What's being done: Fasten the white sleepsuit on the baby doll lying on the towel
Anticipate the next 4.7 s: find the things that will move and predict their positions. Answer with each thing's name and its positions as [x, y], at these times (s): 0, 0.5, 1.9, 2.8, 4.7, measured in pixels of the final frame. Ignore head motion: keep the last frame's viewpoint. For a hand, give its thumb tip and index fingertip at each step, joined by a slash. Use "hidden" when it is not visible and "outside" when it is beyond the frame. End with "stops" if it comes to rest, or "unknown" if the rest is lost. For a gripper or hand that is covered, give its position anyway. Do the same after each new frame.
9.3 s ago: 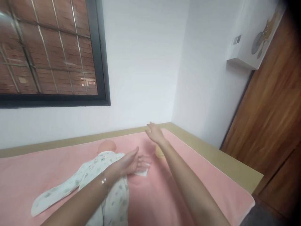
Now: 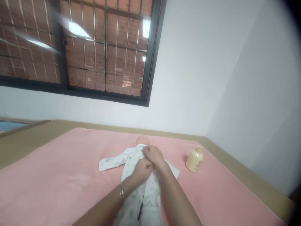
white patterned sleepsuit on baby doll: [145, 179] [142, 168] stops
left hand: [150, 164]/[154, 167] [141, 147]/[137, 150] [142, 145]/[139, 149] stops

